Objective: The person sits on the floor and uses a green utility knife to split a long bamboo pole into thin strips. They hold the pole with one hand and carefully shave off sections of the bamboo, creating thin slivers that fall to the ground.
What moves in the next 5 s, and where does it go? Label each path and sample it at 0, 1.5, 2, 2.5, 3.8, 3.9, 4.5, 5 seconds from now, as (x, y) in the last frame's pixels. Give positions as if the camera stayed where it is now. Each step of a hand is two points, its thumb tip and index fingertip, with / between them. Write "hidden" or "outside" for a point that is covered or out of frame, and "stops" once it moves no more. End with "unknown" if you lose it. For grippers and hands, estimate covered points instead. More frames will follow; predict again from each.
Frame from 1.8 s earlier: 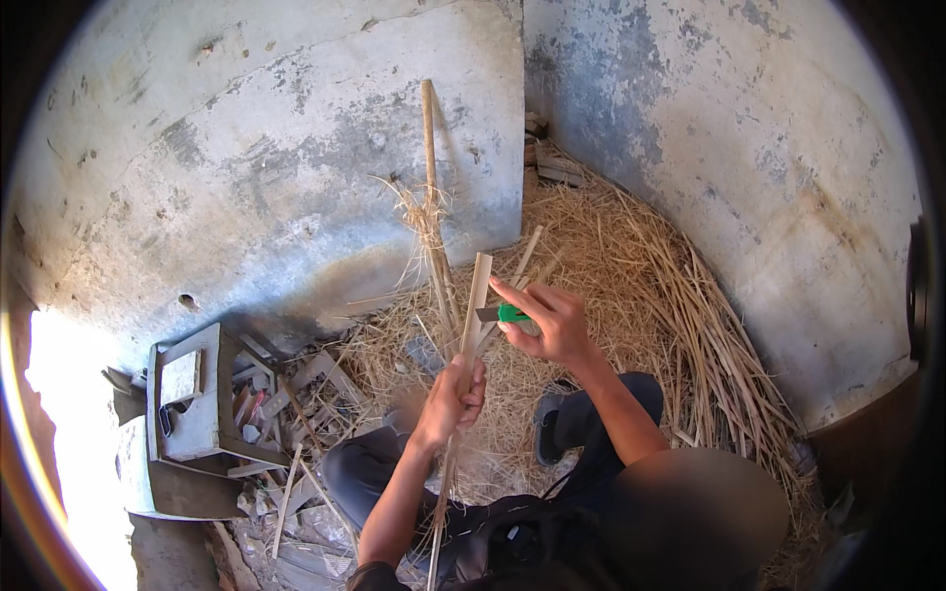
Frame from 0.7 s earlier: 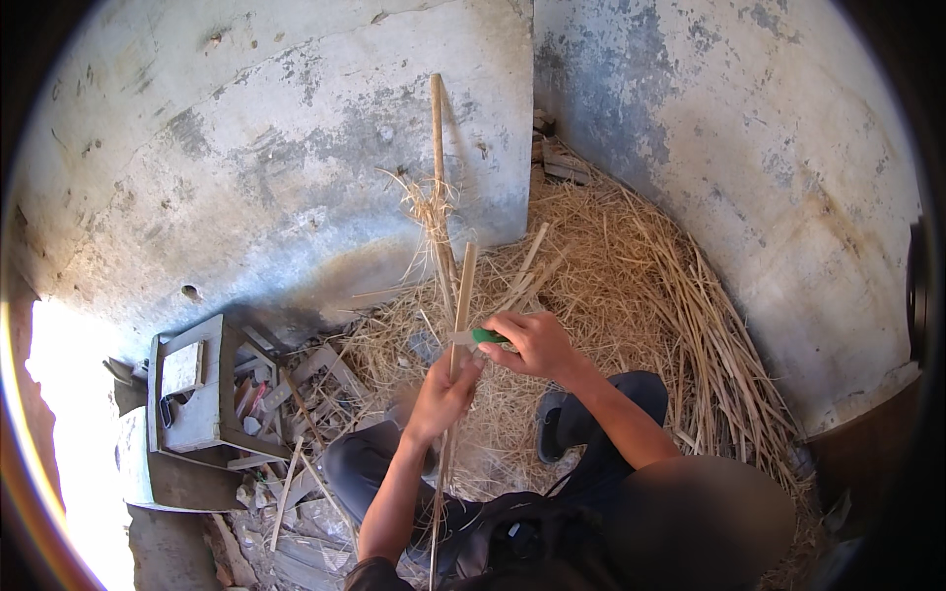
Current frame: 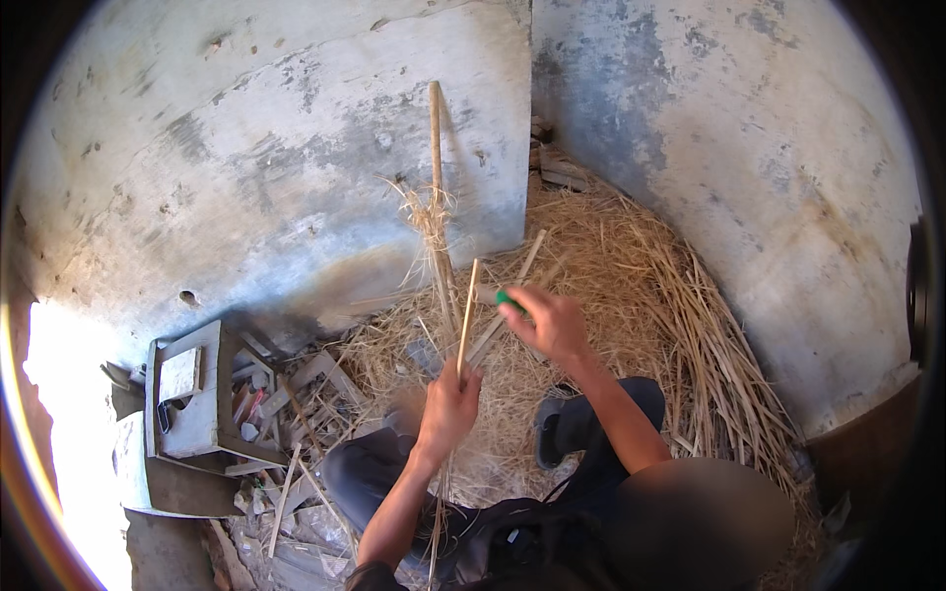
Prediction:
green utility knife: (506, 298) (511, 305) (580, 253) (567, 271) (481, 346) (479, 345) (488, 334) (543, 267)
long flat bamboo strip: (458, 384) (467, 388) (485, 393) (500, 383) (456, 358) (456, 356) (462, 356) (489, 371)
left hand: (481, 373)/(467, 375) (490, 375)/(475, 382) (506, 383)/(495, 393) (506, 413)/(515, 405) (467, 368)/(462, 366) (466, 369)/(460, 369) (470, 368)/(464, 373) (492, 388)/(483, 390)
right hand: (506, 306)/(510, 291) (506, 314)/(512, 301) (571, 250)/(563, 255) (546, 268)/(540, 270) (481, 357)/(481, 340) (480, 356)/(480, 339) (490, 345)/(489, 327) (535, 272)/(536, 262)

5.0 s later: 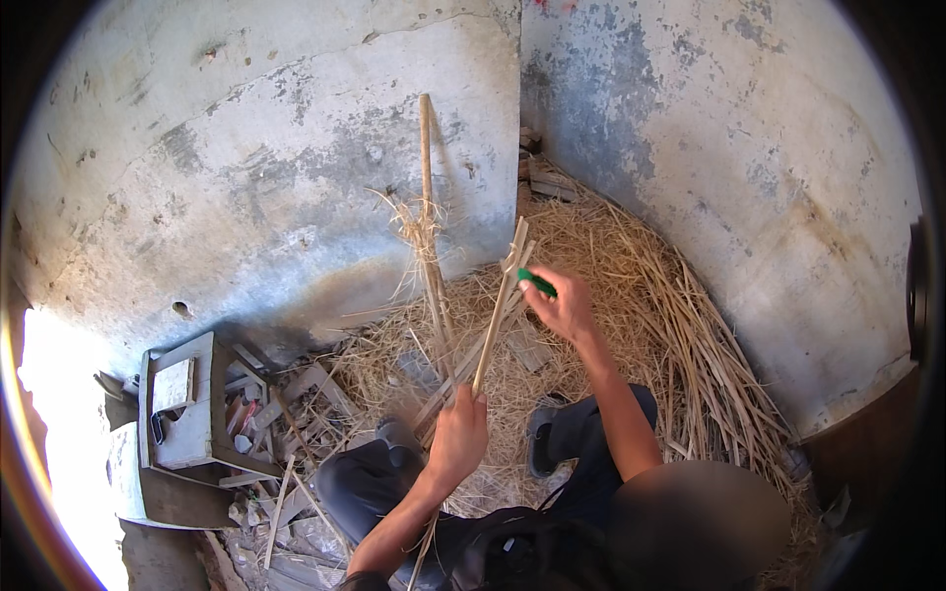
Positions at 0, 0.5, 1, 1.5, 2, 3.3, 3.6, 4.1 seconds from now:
green utility knife: (531, 278) (571, 251) (490, 335) (466, 360) (464, 361) (472, 352) (516, 289) (548, 266)
long flat bamboo strip: (479, 381) (492, 388) (458, 373) (439, 367) (438, 366) (441, 366) (464, 378) (481, 383)
left hand: (483, 398)/(474, 400) (497, 402)/(488, 403) (452, 389)/(460, 395) (442, 384)/(450, 391) (445, 389)/(443, 383) (451, 388)/(448, 386) (467, 399)/(460, 392) (483, 406)/(474, 394)
right hand: (523, 283)/(524, 273) (561, 252)/(558, 251) (491, 342)/(489, 327) (465, 369)/(467, 355) (465, 370)/(469, 356) (470, 362)/(474, 347) (503, 307)/(509, 296) (539, 271)/(541, 266)

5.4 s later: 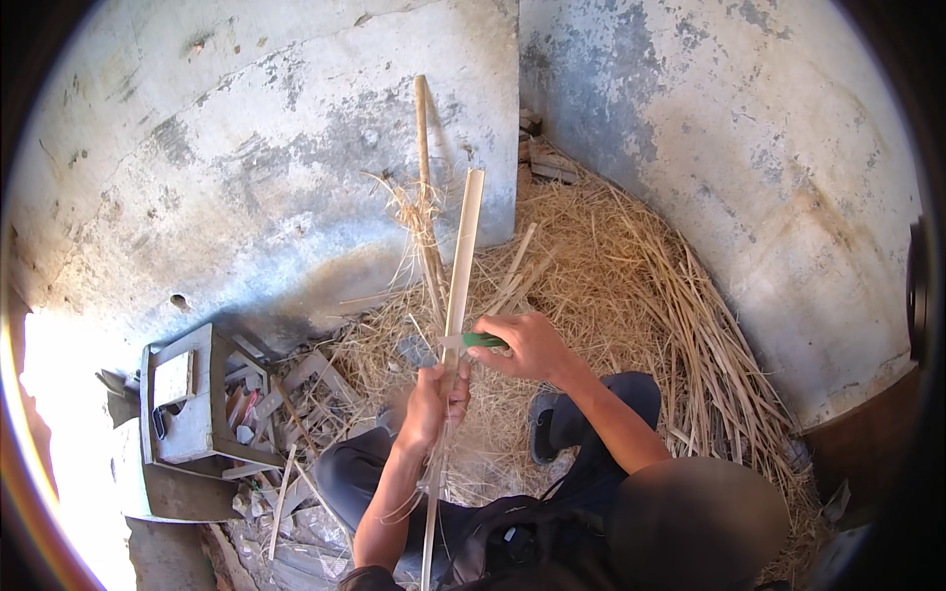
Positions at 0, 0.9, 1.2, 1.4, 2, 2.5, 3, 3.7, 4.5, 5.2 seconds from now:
green utility knife: (475, 340) (478, 334) (482, 329) (483, 328) (519, 283) (561, 246) (524, 288) (472, 351) (476, 346) (529, 276)
long flat bamboo strip: (451, 352) (446, 357) (449, 357) (451, 357) (472, 369) (494, 385) (467, 359) (444, 354) (447, 357) (476, 371)
left hand: (437, 363)/(465, 374) (442, 367)/(455, 375) (447, 367)/(456, 371) (450, 367)/(456, 372) (472, 382)/(473, 382) (496, 398)/(491, 393) (474, 373)/(469, 372) (452, 368)/(448, 362) (452, 368)/(446, 364) (481, 389)/(472, 383)
right hand: (473, 351)/(480, 336) (476, 344)/(483, 329) (481, 339)/(487, 326) (482, 336)/(488, 322) (512, 290)/(521, 281) (551, 244)/(555, 242) (518, 292)/(518, 290) (472, 361)/(477, 348) (475, 355)/(481, 340) (522, 280)/(527, 278)

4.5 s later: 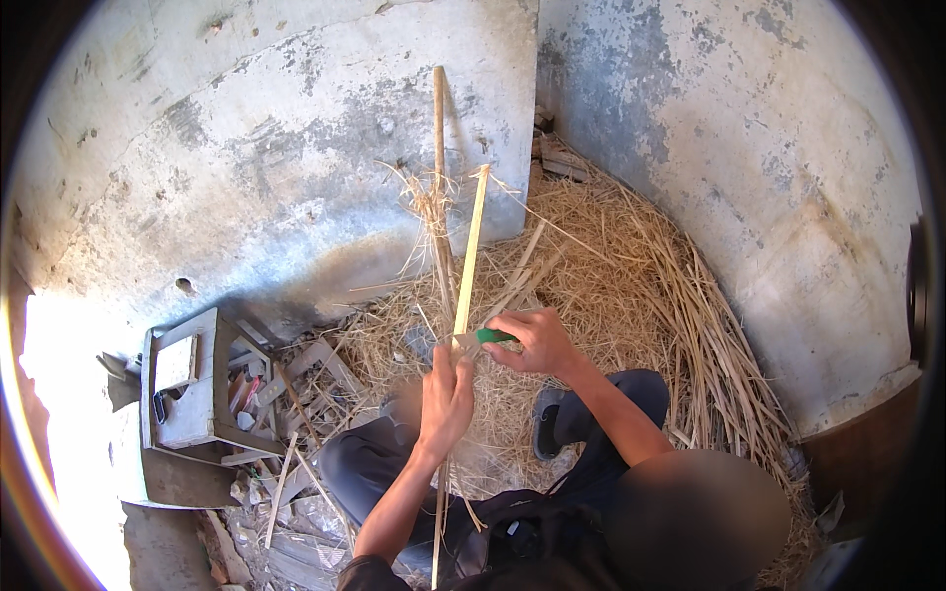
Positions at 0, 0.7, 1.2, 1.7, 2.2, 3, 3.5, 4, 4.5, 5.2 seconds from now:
green utility knife: (488, 337) (543, 269) (580, 251) (500, 322) (482, 342) (484, 338) (487, 333) (546, 265) (531, 268) (523, 283)
long flat bamboo strip: (458, 347) (487, 363) (500, 375) (460, 347) (455, 344) (459, 345) (460, 346) (482, 358) stops
left hand: (464, 358)/(457, 355) (491, 381)/(483, 375) (505, 389)/(495, 378) (473, 364)/(462, 358) (465, 360)/(459, 355) (464, 359)/(461, 355) (464, 359)/(461, 354) (487, 372)/(478, 367) (486, 360)/(478, 371) (485, 357)/(483, 369)
right hand: (487, 346)/(493, 332) (536, 273)/(540, 272) (583, 232)/(566, 248) (497, 334)/(501, 326) (480, 355)/(481, 335) (483, 347)/(489, 333) (486, 343)/(491, 329) (540, 271)/(543, 264) (525, 278)/(528, 262) (521, 293)/(521, 277)

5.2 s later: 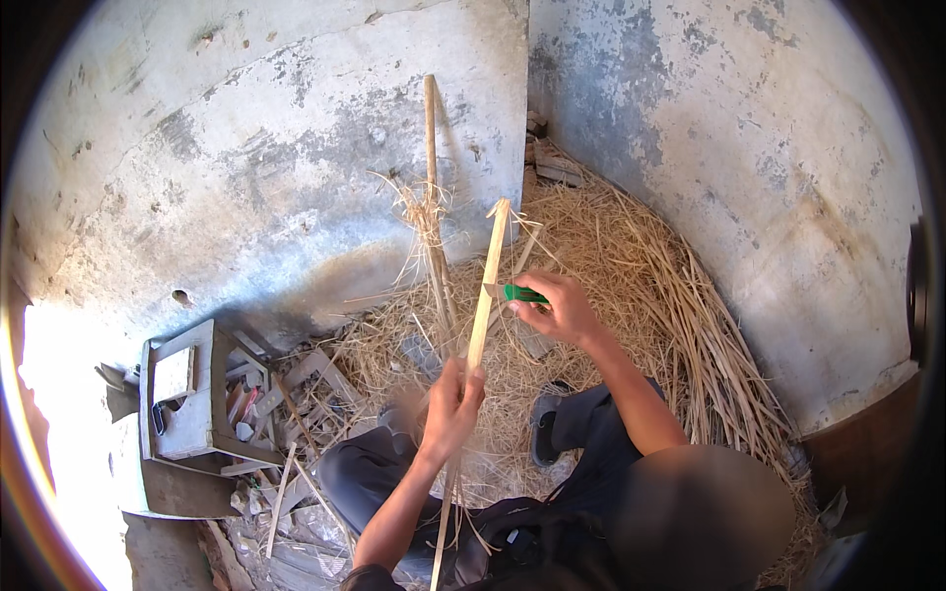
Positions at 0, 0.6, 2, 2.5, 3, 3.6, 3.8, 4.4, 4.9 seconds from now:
green utility knife: (516, 293) (558, 244) (546, 280) (491, 332) (479, 351) (484, 335) (492, 326) (499, 316) (517, 292)
long flat bamboo strip: (473, 369) (492, 386) (490, 372) (454, 349) (452, 348) (454, 349) (457, 348) (462, 353) (470, 356)
left hand: (479, 368)/(478, 379) (499, 382)/(491, 399) (499, 398)/(508, 393) (460, 363)/(461, 391) (452, 363)/(452, 391) (456, 363)/(452, 393) (461, 364)/(456, 395) (466, 366)/(459, 397) (475, 368)/(467, 399)
right hand: (514, 303)/(514, 286) (547, 254)/(546, 244) (517, 286)/(515, 287) (493, 339)/(493, 327) (479, 359)/(481, 346) (485, 347)/(489, 333) (492, 338)/(495, 324) (498, 324)/(502, 310) (515, 300)/(518, 290)

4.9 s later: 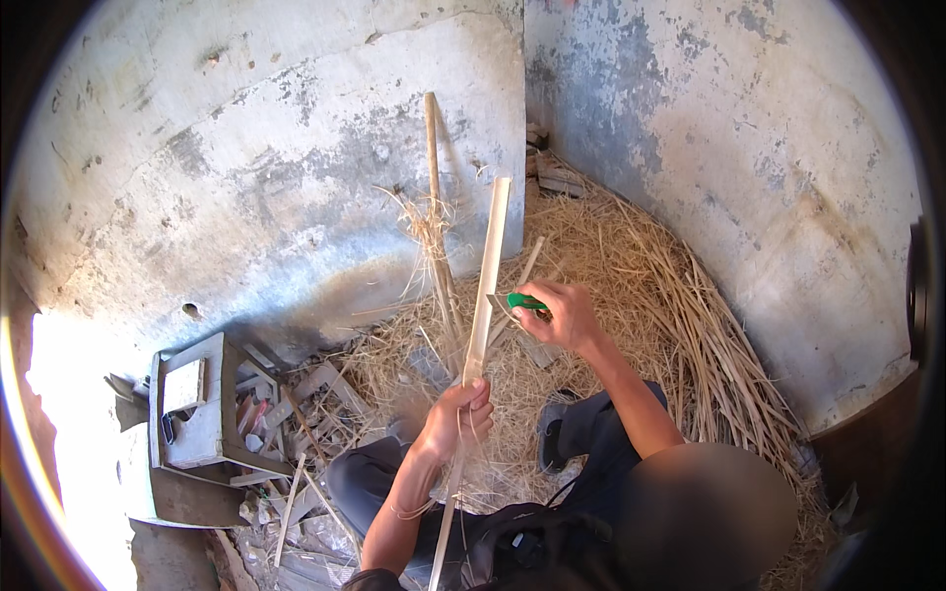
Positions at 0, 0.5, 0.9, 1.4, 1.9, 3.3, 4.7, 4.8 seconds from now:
green utility knife: (519, 301) (535, 285) (529, 302) (504, 329) (487, 352) (499, 323) stops
long flat bamboo strip: (475, 363) (476, 359) (488, 366) (463, 371) (456, 370) (462, 372) stops
left hand: (479, 375)/(472, 405) (482, 379)/(493, 403) (483, 375)/(502, 390) (472, 372)/(483, 376) (458, 365)/(474, 377) (465, 362)/(482, 370) (473, 370)/(481, 384) (473, 370)/(481, 385)
right hand: (517, 309)/(520, 299) (535, 291)/(535, 286) (504, 314)/(500, 309) (497, 344)/(495, 325) (483, 364)/(484, 346) (498, 334)/(495, 317) stops

